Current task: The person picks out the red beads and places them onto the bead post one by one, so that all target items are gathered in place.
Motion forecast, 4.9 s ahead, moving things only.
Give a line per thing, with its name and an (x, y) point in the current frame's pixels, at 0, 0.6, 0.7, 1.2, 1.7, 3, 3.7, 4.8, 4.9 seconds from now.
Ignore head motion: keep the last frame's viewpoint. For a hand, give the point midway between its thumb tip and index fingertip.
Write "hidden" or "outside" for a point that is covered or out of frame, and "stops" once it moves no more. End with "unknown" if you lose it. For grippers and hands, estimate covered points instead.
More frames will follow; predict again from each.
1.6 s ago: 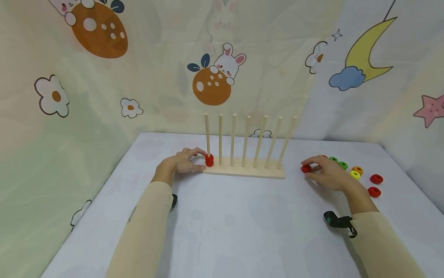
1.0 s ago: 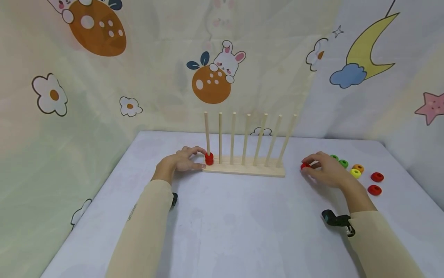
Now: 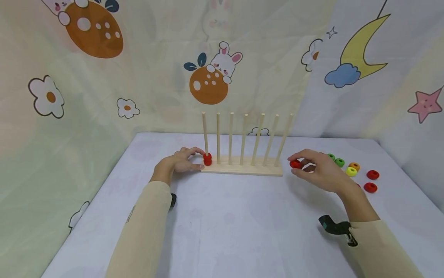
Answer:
red bead: (296, 164) (283, 163) (282, 161) (267, 149) (253, 145) (218, 124) (207, 114) (206, 153) (206, 153)
right hand: (294, 168) (283, 167) (281, 165) (264, 153) (250, 149) (216, 127) (204, 115) (204, 117) (205, 119)

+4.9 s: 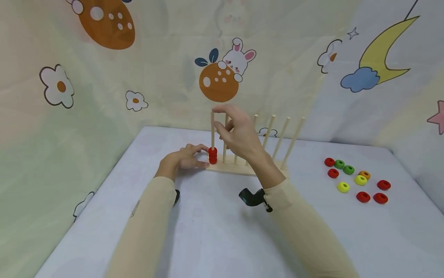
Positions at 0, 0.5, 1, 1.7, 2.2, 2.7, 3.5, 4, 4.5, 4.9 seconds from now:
right hand: (214, 117) (227, 124) (244, 133) (264, 150) (279, 164) (297, 167) (323, 170) (337, 174) (356, 182) (360, 187)

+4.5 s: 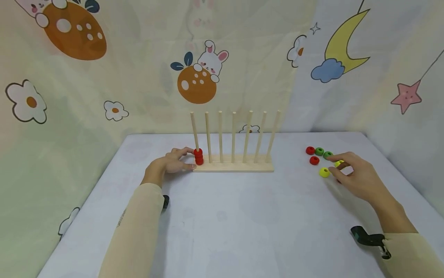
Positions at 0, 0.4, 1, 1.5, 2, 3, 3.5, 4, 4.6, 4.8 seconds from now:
red bead: (340, 178) (340, 178) (340, 178) (340, 178) (339, 181) (327, 166) (312, 159) (296, 158) (282, 154) (276, 151)
right hand: (332, 167) (337, 171) (339, 175) (342, 181) (340, 183) (329, 170) (315, 162) (300, 161) (284, 157) (279, 155)

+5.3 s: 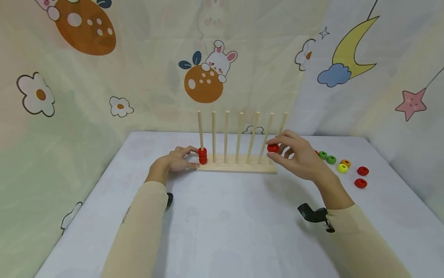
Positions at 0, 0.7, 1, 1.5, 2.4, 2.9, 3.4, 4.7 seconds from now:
red bead: (273, 148) (251, 140) (245, 139) (232, 135) (212, 124) (206, 116) (203, 112) (202, 148)
right hand: (270, 152) (246, 144) (241, 142) (227, 138) (209, 125) (202, 117) (200, 112) (204, 114)

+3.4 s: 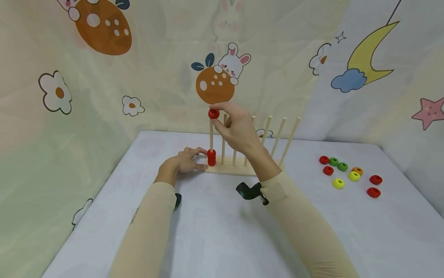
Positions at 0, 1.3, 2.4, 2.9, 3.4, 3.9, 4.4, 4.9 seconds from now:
red bead: (214, 114) (212, 149) stops
right hand: (212, 114) (217, 116) (246, 127) (258, 137) (267, 140) (291, 146) (299, 151) (310, 152)

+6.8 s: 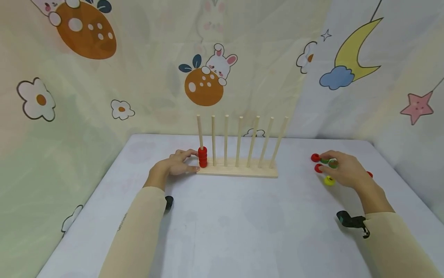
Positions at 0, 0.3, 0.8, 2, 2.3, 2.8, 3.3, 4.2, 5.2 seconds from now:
red bead: (318, 168) (318, 168) (317, 169) (316, 163) (313, 163) (307, 163) (299, 159) (281, 156) (261, 145)
right hand: (321, 164) (320, 168) (317, 169) (312, 165) (307, 165) (305, 166) (300, 162) (281, 159) (259, 149)

